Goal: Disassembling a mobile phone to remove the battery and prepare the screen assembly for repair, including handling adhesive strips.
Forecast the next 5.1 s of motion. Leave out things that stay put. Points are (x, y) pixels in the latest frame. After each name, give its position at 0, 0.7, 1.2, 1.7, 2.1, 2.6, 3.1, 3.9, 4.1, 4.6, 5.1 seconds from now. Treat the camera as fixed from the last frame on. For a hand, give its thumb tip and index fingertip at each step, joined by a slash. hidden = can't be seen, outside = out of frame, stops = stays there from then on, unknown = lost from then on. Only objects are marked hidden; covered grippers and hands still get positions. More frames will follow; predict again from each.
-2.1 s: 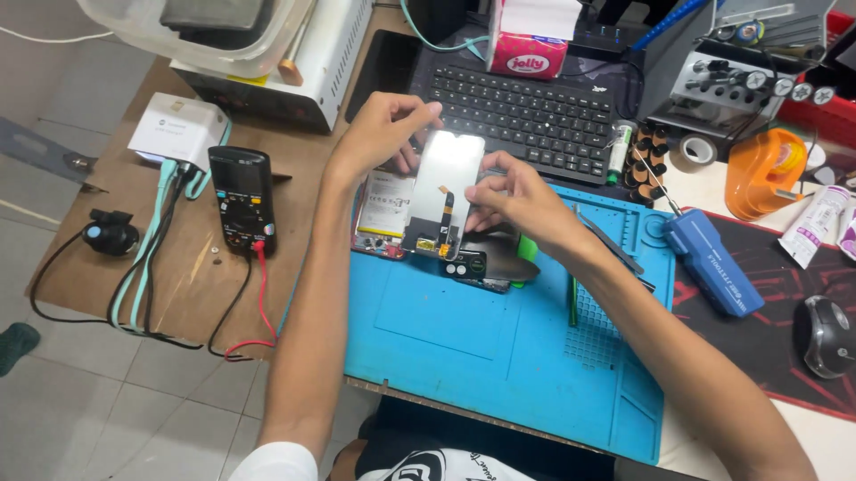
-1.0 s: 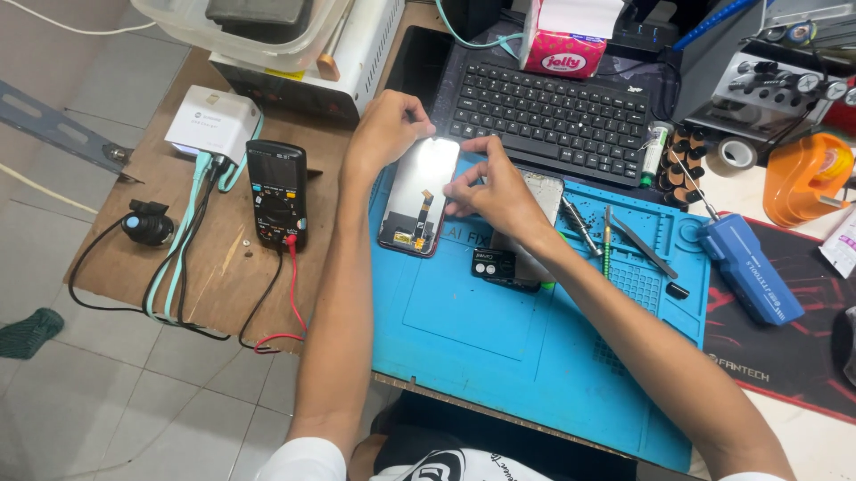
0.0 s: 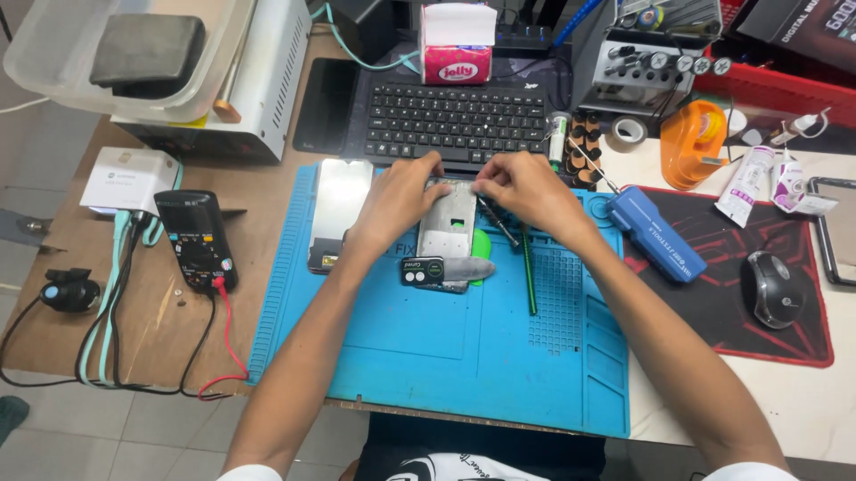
grey metal phone mid-frame: (447, 230) (445, 206) (422, 150) (452, 160) (487, 190) (471, 191) (480, 209) (476, 220) (477, 221) (478, 219) (483, 226)
flat pry blade with black handle: (445, 270) (437, 259) (457, 248) (501, 272) stops
left hand: (444, 190)/(441, 180) (431, 162)/(438, 153) (374, 113)/(376, 97) (409, 115)/(408, 101) (456, 139)/(459, 124) (425, 136)/(499, 135) (457, 146)/(520, 198) (474, 164)/(513, 211) (478, 168)/(513, 212) (473, 168)/(508, 192) (482, 178)/(513, 199)
right hand: (477, 189)/(478, 186) (446, 271)/(448, 241) (458, 256)/(454, 251) (517, 172)/(517, 174) (504, 151)/(501, 128) (500, 147)/(503, 128) (498, 152)/(497, 141) (501, 165)/(505, 164) (502, 165)/(506, 166) (502, 162)/(507, 164) (505, 169)/(513, 169)

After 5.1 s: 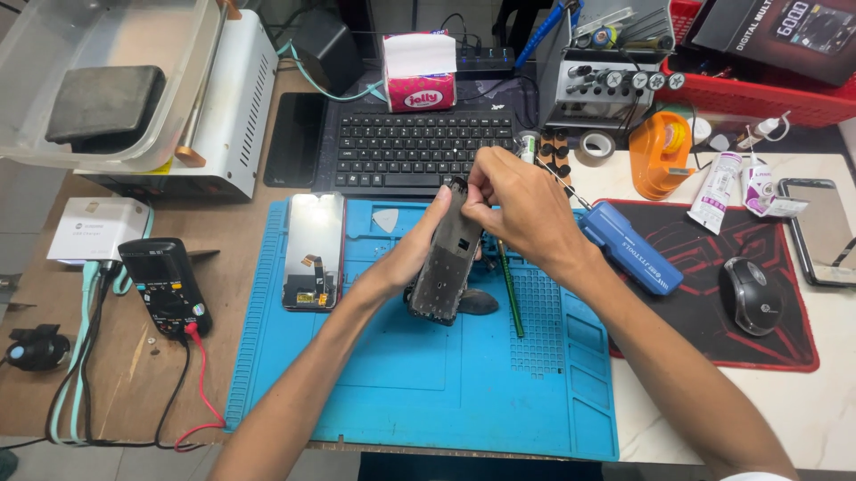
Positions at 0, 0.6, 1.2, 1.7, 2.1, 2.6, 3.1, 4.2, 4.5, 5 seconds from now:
grey metal phone mid-frame: (447, 254) (451, 245) (450, 244) (432, 237) (433, 235) (443, 239) stops
left hand: (449, 202)/(486, 218) (450, 197)/(492, 217) (439, 192)/(495, 225) (408, 164)/(493, 201) (411, 166)/(484, 200) (429, 180)/(487, 210) (426, 182)/(486, 205) (423, 175)/(495, 202) (425, 172)/(496, 206) (427, 178)/(492, 212)
right hand: (472, 191)/(479, 191) (475, 179)/(478, 182) (473, 173)/(477, 171) (509, 150)/(507, 184) (495, 180)/(483, 178) (467, 168)/(464, 165) (464, 164)/(468, 166) (467, 160)/(474, 166) (481, 142)/(486, 154) (466, 173)/(446, 171)

